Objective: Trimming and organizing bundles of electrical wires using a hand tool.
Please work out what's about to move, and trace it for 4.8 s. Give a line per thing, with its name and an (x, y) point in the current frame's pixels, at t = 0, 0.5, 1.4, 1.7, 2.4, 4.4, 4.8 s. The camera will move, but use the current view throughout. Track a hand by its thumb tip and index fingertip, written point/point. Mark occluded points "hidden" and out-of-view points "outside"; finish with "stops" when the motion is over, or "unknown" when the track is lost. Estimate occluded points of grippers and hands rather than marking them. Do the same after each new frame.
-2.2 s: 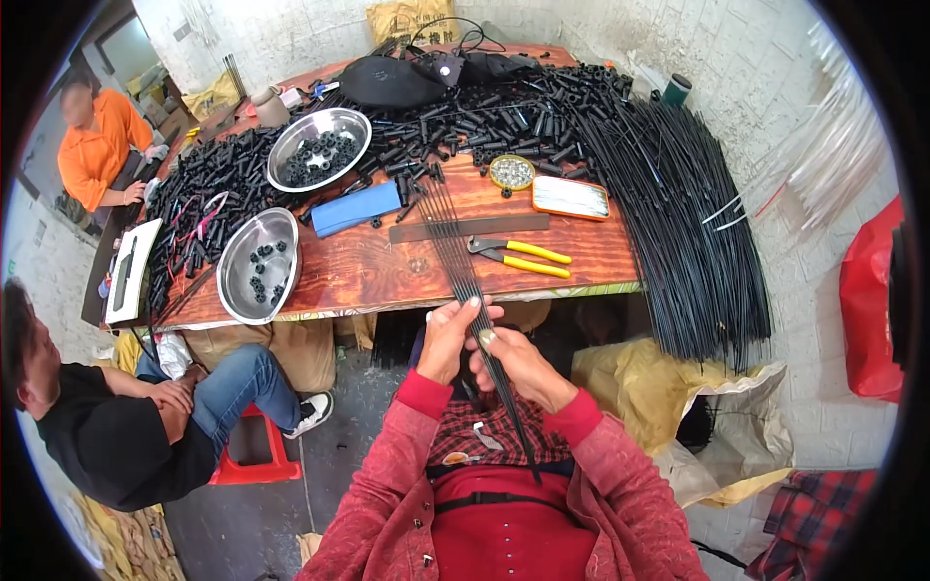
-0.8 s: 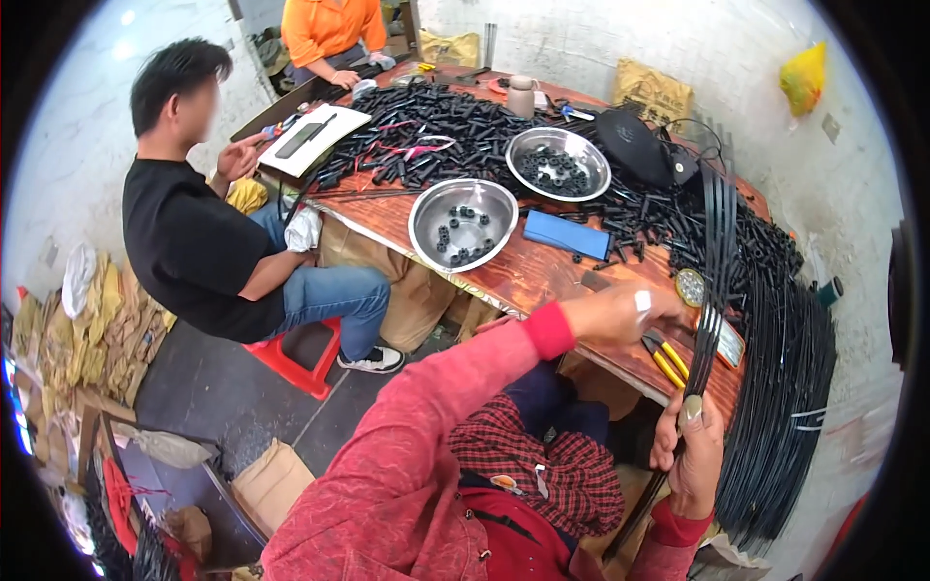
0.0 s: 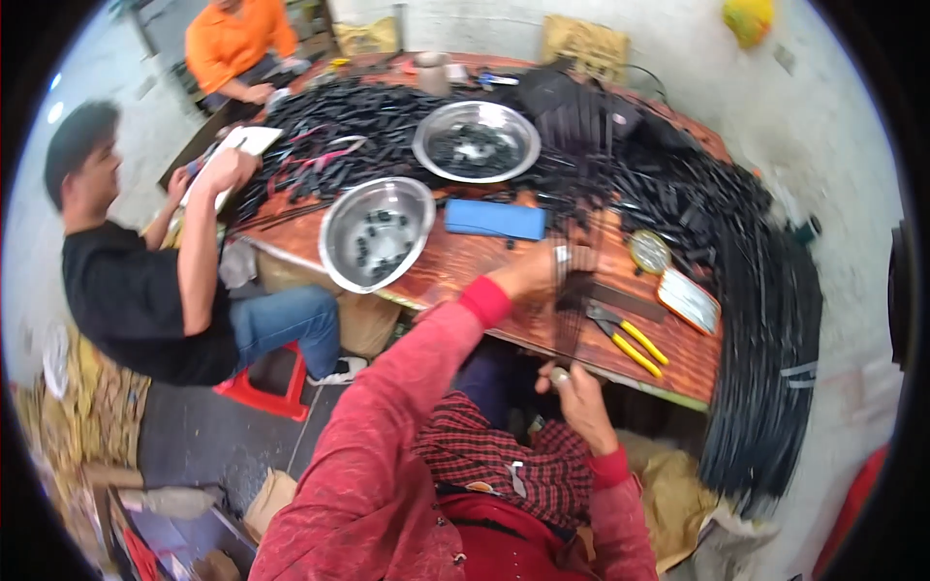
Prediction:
bundle of black umbrella ribs: (573, 305) (558, 338) (562, 328) (569, 321) (574, 306) (593, 310) (611, 316)
left hand: (575, 276)/(601, 269) (556, 322)/(599, 307) (563, 335)/(601, 318) (561, 353)/(602, 318) (562, 359)/(597, 319) (588, 343)/(606, 326) (596, 340)/(610, 325)
right hand: (558, 371)/(547, 369) (539, 380)/(530, 376) (543, 369)/(546, 351) (578, 391)/(580, 376) (582, 371)/(590, 331) (566, 353)/(575, 326) (689, 297)/(684, 295)

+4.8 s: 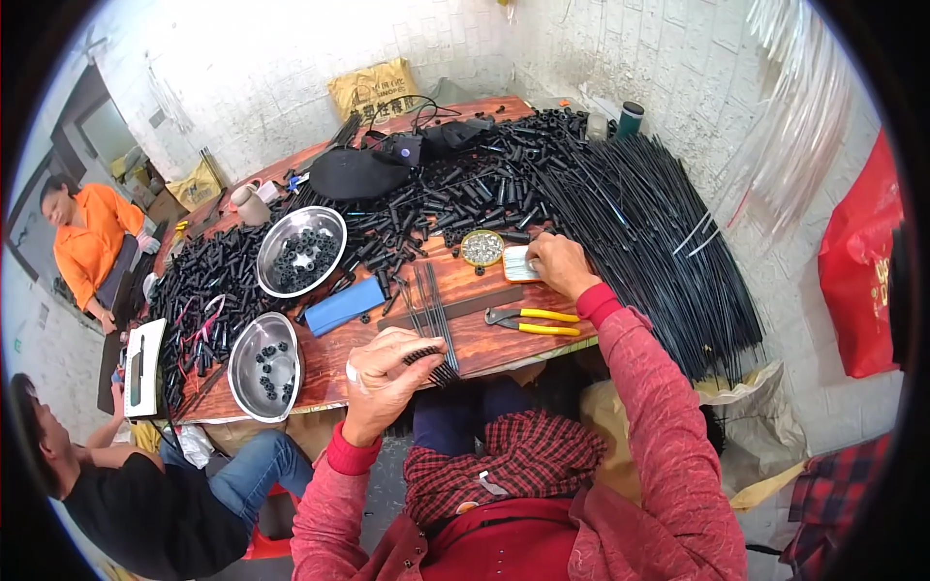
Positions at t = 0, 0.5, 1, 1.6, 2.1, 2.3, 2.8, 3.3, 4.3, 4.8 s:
bundle of black umbrella ribs: (436, 337) (434, 341) (428, 348) (432, 353) (437, 356) (438, 357) (434, 354) (436, 353) (434, 333) (437, 331)
thin silver wire: hidden hidden (410, 387) (414, 404) (402, 426) (401, 427) (389, 415) (379, 414) (411, 373) (426, 359)
left hand: (437, 360)/(439, 344) (436, 360)/(440, 341) (440, 361)/(443, 337) (447, 363)/(449, 342) (457, 366)/(460, 345) (457, 366)/(459, 346) (456, 366)/(456, 340) (457, 365)/(457, 341) (465, 374)/(472, 338) (461, 381)/(464, 354)
right hand: (536, 258)/(532, 259) (542, 250)/(539, 247) (510, 337)/(471, 332) (510, 342)/(471, 337) (510, 344)/(475, 342) (505, 341)/(474, 340) (493, 336)/(466, 336) (465, 348)/(448, 335) (447, 398)/(416, 331) (536, 266)/(531, 260)

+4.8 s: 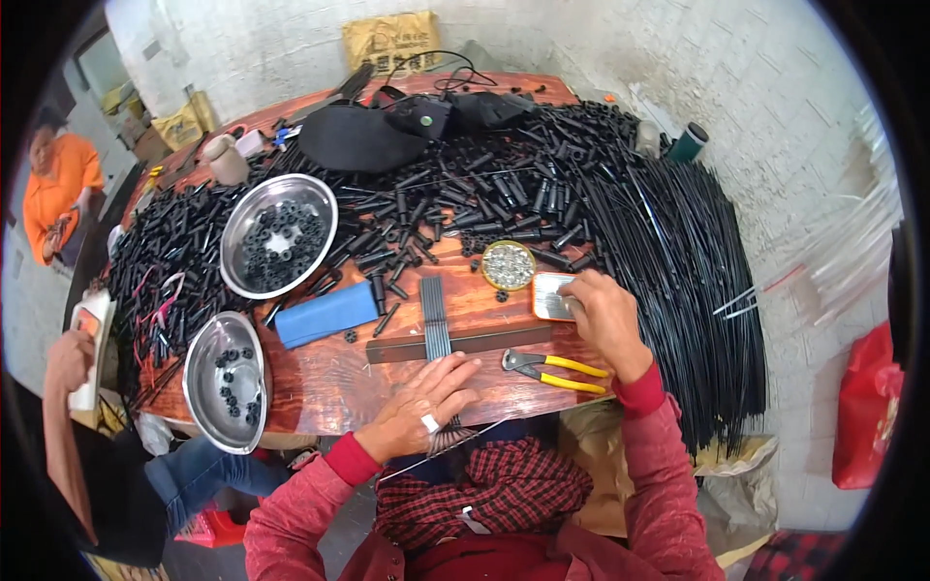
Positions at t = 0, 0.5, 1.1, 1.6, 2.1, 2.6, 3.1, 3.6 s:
bundle of black umbrella ribs: (440, 363) (441, 366) (448, 387) stops
thin silver wire: (443, 452) (443, 454) (455, 467) stops
left hand: (462, 426)/(471, 399) (470, 432)/(475, 374) (459, 416)/(467, 367) (443, 417)/(464, 365) (446, 412)/(466, 365) (443, 409)/(464, 363) (446, 410)/(464, 363) (448, 420)/(461, 362)
right hand: (572, 305)/(567, 296) (585, 293)/(584, 287) (471, 277)/(468, 271) (463, 274)/(459, 267) (463, 275)/(460, 270) (462, 277)/(456, 270) (462, 274)/(454, 267) (459, 274)/(447, 266)

